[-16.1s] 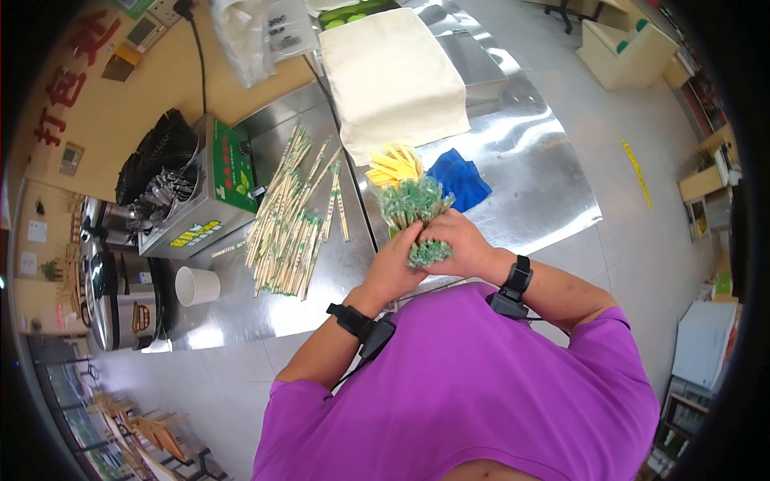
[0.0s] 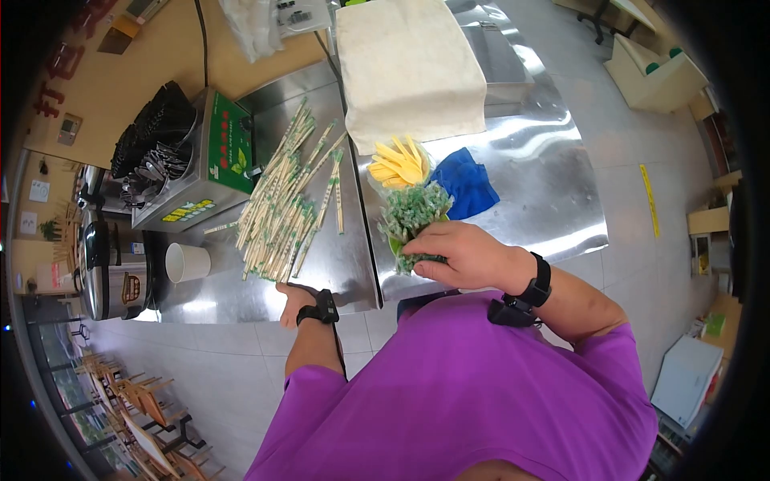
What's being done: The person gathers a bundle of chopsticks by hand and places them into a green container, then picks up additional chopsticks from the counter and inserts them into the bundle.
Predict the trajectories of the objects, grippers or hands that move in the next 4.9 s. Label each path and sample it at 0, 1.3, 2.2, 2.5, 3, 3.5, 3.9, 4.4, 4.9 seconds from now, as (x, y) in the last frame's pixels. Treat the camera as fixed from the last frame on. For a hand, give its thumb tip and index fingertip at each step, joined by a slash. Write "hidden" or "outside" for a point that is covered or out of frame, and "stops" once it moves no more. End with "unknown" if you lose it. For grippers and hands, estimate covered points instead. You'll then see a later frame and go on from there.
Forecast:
small bunch of wrapped chopsticks: hidden (383, 238) (385, 247) (381, 244) (381, 240) (381, 240) (389, 245) (389, 253) (388, 253)
left hand: (278, 285)/(292, 323) (398, 242)/(388, 230) (401, 247)/(395, 241) (396, 244)/(392, 237) (394, 243)/(392, 228) (397, 239)/(391, 229) (397, 250)/(393, 235) (384, 259)/(392, 243) (386, 260)/(393, 246)
right hand: (420, 273)/(411, 253) (410, 266)/(417, 259) (402, 279)/(419, 252) (398, 263)/(412, 248) (402, 257)/(409, 241) (405, 256)/(412, 242) (405, 254)/(408, 241) (408, 253)/(411, 241) (411, 258)/(412, 243)

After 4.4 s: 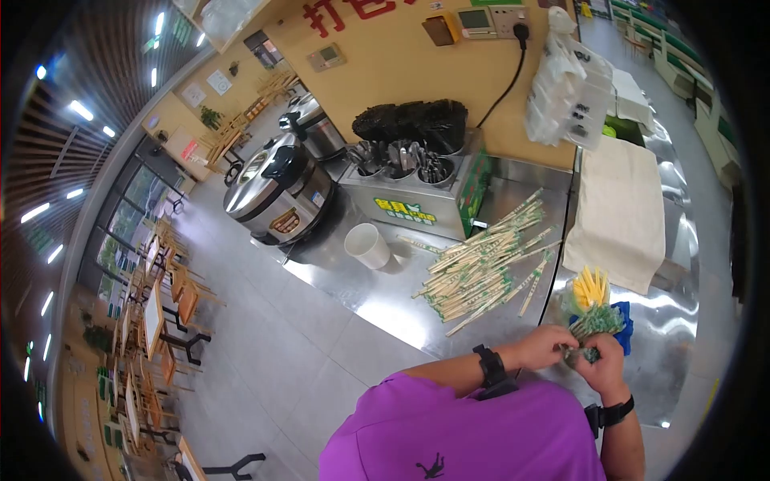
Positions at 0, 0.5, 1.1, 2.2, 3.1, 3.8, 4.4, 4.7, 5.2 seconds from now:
small bunch of wrapped chopsticks: (565, 350) (564, 350) (561, 349) (567, 349) (557, 336) (566, 337) (571, 341) stops
left hand: (559, 353)/(572, 344) (560, 354)/(570, 347) (564, 355)/(571, 346) (569, 357)/(578, 347) (566, 343)/(574, 330) (575, 341)/(580, 333) (569, 345)/(577, 337) stops

